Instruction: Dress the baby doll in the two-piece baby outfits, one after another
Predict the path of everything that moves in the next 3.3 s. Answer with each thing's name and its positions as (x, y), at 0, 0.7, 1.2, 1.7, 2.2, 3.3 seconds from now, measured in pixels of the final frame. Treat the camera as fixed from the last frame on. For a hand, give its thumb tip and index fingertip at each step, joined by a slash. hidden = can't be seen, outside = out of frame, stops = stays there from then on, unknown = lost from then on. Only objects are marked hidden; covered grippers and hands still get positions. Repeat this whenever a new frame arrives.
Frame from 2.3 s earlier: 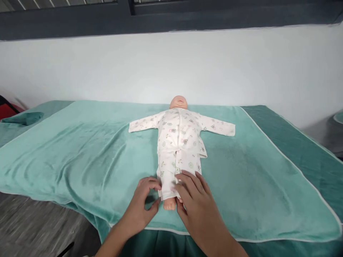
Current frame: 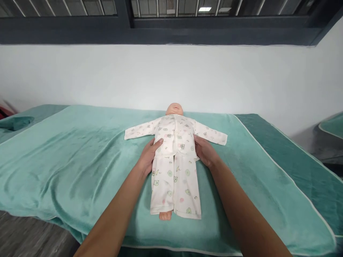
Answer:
white printed baby pants: (175, 186) (178, 174) stops
left hand: (164, 139)/(165, 136) (165, 136)/(166, 132) (153, 149)/(154, 146) (137, 136)/(134, 126) (128, 137)/(130, 130) (142, 137)/(137, 128)
right hand: (192, 135)/(187, 135) (194, 136)/(191, 129) (202, 159)/(201, 148) (225, 136)/(223, 132) (224, 135)/(229, 131) (211, 134)/(214, 128)

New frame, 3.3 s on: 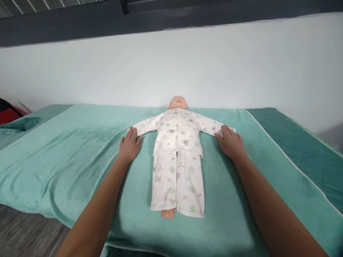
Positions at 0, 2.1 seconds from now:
white printed baby shirt: (178, 131) (168, 142)
right hand: (217, 133)/(221, 126) outside/(146, 168)

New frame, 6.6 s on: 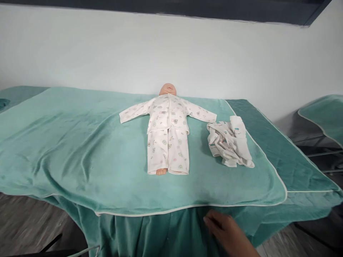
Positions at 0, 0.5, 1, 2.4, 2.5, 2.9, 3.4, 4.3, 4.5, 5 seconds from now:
white printed baby shirt: (168, 112) (168, 112) (168, 112) (171, 119) stops

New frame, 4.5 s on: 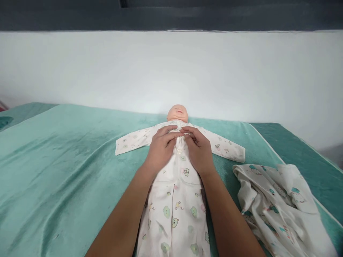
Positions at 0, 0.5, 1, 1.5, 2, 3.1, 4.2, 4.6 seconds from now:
white printed baby shirt: (178, 153) (178, 153) (177, 154) (177, 154) (176, 154) (172, 159) (150, 155) (148, 154)
left hand: (173, 137)/(185, 136) (174, 136)/(183, 134) (182, 150)/(180, 153) (180, 152)/(177, 153) (178, 151)/(178, 153) (175, 140)/(179, 135) (156, 134)/(162, 127) (148, 132)/(154, 127)
right hand: (188, 135)/(182, 130) (187, 133)/(181, 132) (184, 135)/(179, 134) (182, 137)/(178, 138) (183, 154)/(174, 140) (200, 137)/(195, 128) (198, 136)/(189, 128) (196, 130)/(190, 127)

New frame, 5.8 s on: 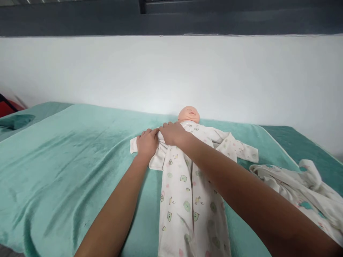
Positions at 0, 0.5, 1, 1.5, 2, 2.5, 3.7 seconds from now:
baby doll: (189, 154) (190, 154) (205, 153) (195, 153) (192, 153) (200, 153) (184, 150)
white printed baby shirt: (159, 153) (161, 154) (169, 153) (164, 152) (225, 159) (227, 160) (220, 156)
left hand: (155, 133)/(159, 129) (155, 132)/(158, 130) (151, 138)/(158, 132) (154, 134)/(156, 129) (151, 137)/(153, 131) (203, 132)/(206, 132) (203, 130)/(208, 125)
right hand: (167, 136)/(163, 133) (161, 139)/(160, 135) (174, 129)/(176, 130) (165, 131)/(164, 130) (224, 145)/(215, 134) (223, 137)/(217, 131) (231, 137)/(224, 127)

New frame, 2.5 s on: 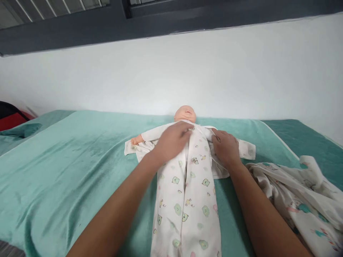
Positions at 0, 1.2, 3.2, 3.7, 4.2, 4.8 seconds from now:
baby doll: (188, 152) (176, 150) (177, 154) (177, 154) (174, 160) (168, 155)
white printed baby shirt: (219, 158) (212, 155) (178, 151) stops
white printed baby pants: (187, 191) (187, 191) (173, 193) (173, 200) (174, 216) (173, 215)
left hand: (190, 131)/(195, 130) (194, 128)/(200, 123) (175, 132)/(170, 136) (174, 132)/(166, 141) (157, 145)/(151, 157) (160, 160)/(152, 158)
right hand: (215, 135)/(210, 129) (223, 135)/(218, 125) (185, 140)/(189, 135) (185, 142)/(196, 147) (192, 149)/(201, 155) (187, 173)/(197, 162)

